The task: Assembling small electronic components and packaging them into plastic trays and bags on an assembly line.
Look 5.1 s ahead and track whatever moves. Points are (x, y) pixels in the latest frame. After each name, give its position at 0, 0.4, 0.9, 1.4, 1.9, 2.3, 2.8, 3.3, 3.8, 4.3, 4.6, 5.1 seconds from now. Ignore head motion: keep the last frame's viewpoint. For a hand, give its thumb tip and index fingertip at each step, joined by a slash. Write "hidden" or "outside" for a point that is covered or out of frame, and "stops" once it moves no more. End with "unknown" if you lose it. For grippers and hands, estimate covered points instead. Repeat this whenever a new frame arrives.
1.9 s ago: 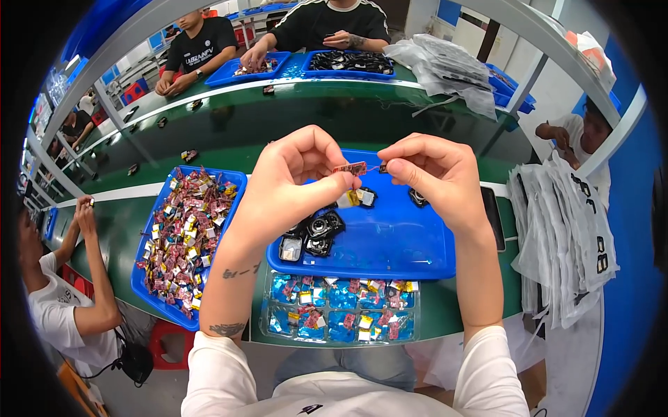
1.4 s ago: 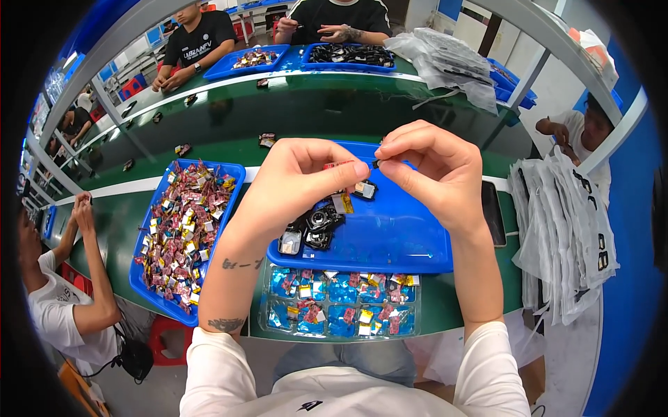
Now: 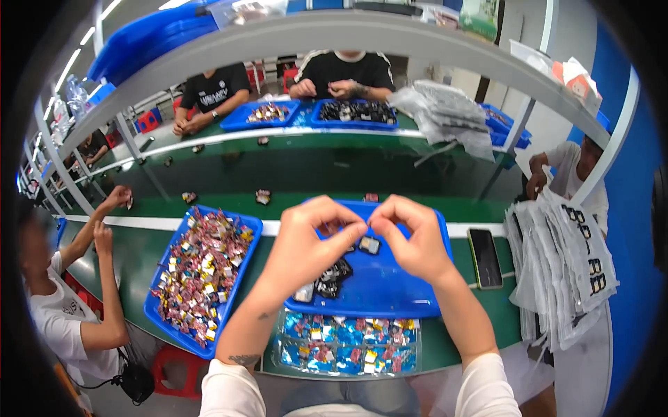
red circuit board with battery and speaker: (355, 226) (283, 141) hidden hidden hidden hidden hidden hidden hidden hidden hidden hidden
red circuit board with battery and speaker: hidden hidden hidden hidden (299, 323) (334, 296) (374, 240) (374, 233) (383, 231) (364, 218) (354, 235) (352, 239)
left hand: (359, 221)/(354, 217) (267, 145)/(277, 144) outside/(218, 2) (313, 256)/(308, 254) (294, 333)/(292, 327) (320, 297)/(316, 296) (363, 221)/(366, 213) (357, 227)/(349, 223) (366, 240)/(372, 226) (351, 226)/(351, 222) (363, 236)/(362, 233) (372, 243)/(371, 243)
right hand: (374, 221)/(374, 223) (396, 206)/(393, 185) (402, 217)/(397, 207) (395, 202)/(401, 217) (387, 223)/(386, 219) (363, 292)/(350, 273) (382, 243)/(377, 216) (380, 237)/(374, 213) (387, 224)/(381, 207) (382, 222)/(382, 223) (387, 225)/(384, 223) (387, 230)/(381, 238)

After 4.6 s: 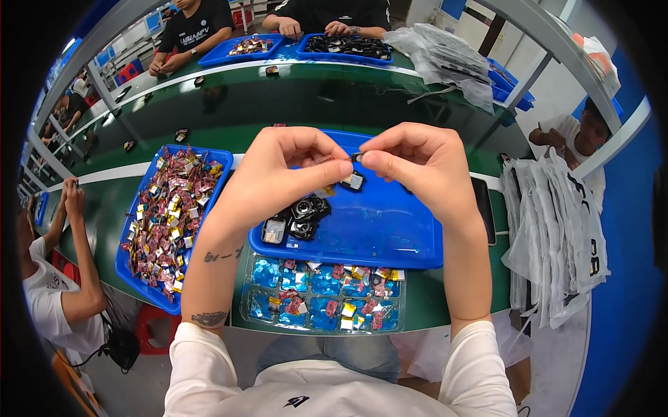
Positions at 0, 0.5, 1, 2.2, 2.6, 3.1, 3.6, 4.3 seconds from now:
red circuit board with battery and speaker: (332, 165) (326, 168) (321, 171) (316, 143) (320, 150) (324, 149) (335, 141) (352, 139)
black mini camera casing: (310, 207) (310, 207) (310, 207) (342, 146) (344, 148) (346, 147) (357, 142) (361, 139)
left hand: (342, 166)/(342, 163) (352, 173)/(351, 173) (349, 181)/(349, 179) (322, 139)/(323, 144) (334, 148)/(331, 144) (332, 145)/(331, 144) (343, 147)/(343, 138) (351, 148)/(346, 138)
right hand: (373, 153)/(369, 151) (373, 157)/(364, 168) (374, 154)/(367, 168) (354, 146)/(360, 131) (352, 149)/(349, 124) (351, 145)/(349, 128) (368, 132)/(369, 122) (368, 139)/(375, 126)

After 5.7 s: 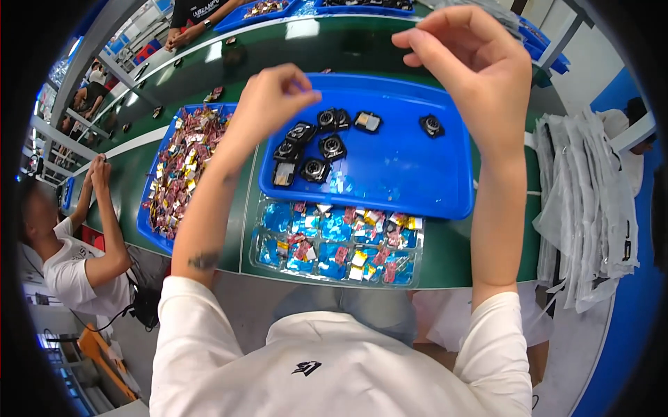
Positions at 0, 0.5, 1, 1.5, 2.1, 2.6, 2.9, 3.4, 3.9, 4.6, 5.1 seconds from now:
red circuit board with battery and speaker: (304, 250) (308, 242) (387, 115) (348, 88) (321, 94) (303, 81) (297, 79) (306, 82) (305, 80) (305, 78) (272, 61)
left hand: (314, 96)/(305, 87) (294, 235)/(291, 226) (364, 114)/(370, 87) (328, 99)/(323, 95) (336, 105)/(327, 93) (337, 87)/(334, 89) (333, 82)/(332, 85) (336, 88)/(338, 94) (339, 77)/(338, 78) (336, 77)/(339, 80) (311, 58)/(317, 59)
right hand: (414, 34)/(414, 24) (343, 114)/(347, 106) (390, 90)/(382, 116) (363, 75)/(369, 81) (371, 81)/(362, 70) (364, 81)/(365, 87) (360, 73)/(358, 79) (361, 76)/(357, 86) (364, 67)/(365, 67) (360, 62)/(360, 79) (374, 141)/(373, 142)

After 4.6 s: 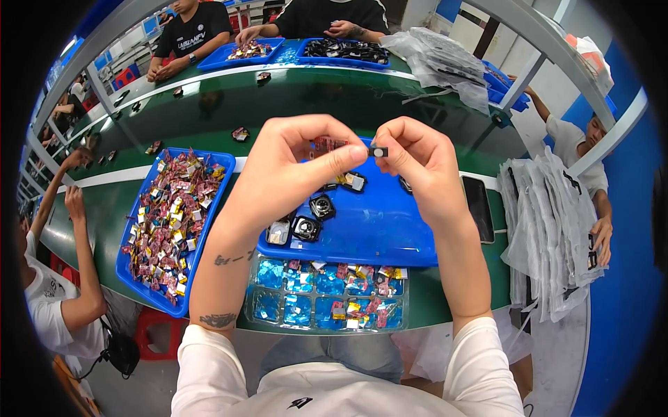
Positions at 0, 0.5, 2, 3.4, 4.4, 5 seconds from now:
red circuit board with battery and speaker: (331, 146) (305, 126) (296, 134) (329, 141) (375, 143) (387, 141)
black mini camera casing: (306, 228) (306, 228) (341, 133) (356, 130) (386, 129) (388, 127)
left hand: (363, 151)/(361, 151) (346, 132)/(346, 130) (326, 135)/(326, 130) (346, 138)/(345, 128) (361, 144)/(357, 144) (374, 143)/(363, 140)
right hand: (380, 137)/(376, 151) (367, 198)/(366, 199) (346, 137)/(347, 102) (367, 131)/(366, 113) (392, 138)/(400, 124) (417, 127)/(416, 108)

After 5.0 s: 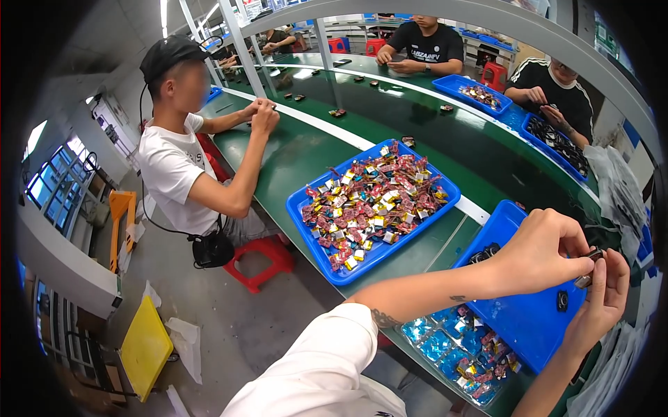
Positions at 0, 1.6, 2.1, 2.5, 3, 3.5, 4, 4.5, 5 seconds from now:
red circuit board with battery and speaker: (587, 266) (561, 266) (602, 240) (578, 257) (452, 159) stops
black mini camera casing: (593, 257) (563, 267) (604, 244) (580, 261) (452, 161) stops
red circuit board with battery and speaker: hidden (479, 344) (479, 344) (479, 344) (479, 344) (484, 335) (489, 325) (559, 295) (576, 289)
left hand: (587, 267)/(579, 258) (568, 261)/(566, 258) (558, 194)/(560, 183) (562, 196)/(563, 187) (564, 196)/(565, 202) (572, 231)/(567, 234) (574, 244)/(569, 246) (563, 267)/(559, 260) (562, 283)/(565, 275)
right hand: (602, 265)/(608, 250) (582, 280)/(579, 267) (605, 249)/(598, 236) (582, 259)/(576, 256) (579, 253)/(578, 249) (473, 328)/(469, 314) (498, 315)/(500, 309) (566, 284)/(567, 285) (583, 287)/(582, 278)

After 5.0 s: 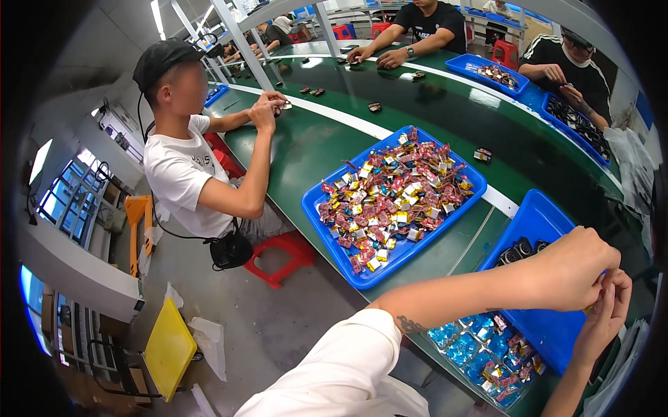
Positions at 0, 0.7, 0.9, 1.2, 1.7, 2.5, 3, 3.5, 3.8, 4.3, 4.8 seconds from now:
red circuit board with battery and speaker: (602, 287) (599, 311) (603, 295) (604, 288) (569, 258) (566, 249) (562, 238) (569, 246) (574, 242) (594, 260) (599, 257)
left hand: (593, 287)/(596, 278) (594, 299)/(592, 298) (600, 284)/(598, 277) (596, 287)/(593, 280) (593, 277)/(592, 270) (594, 277)/(590, 269) (595, 266)/(589, 260) (595, 278)/(589, 274) (602, 277)/(596, 274) (604, 284)/(600, 277) (606, 281)/(599, 274)
right hand: (610, 287)/(610, 278) (616, 285)/(610, 277) (619, 287)/(611, 278) (611, 298)/(607, 287) (606, 282)/(608, 269) (609, 286)/(598, 284) (605, 284)/(597, 279) (601, 290)/(594, 288) (574, 298)/(573, 300) (551, 306)/(547, 290) (546, 297)/(549, 282)

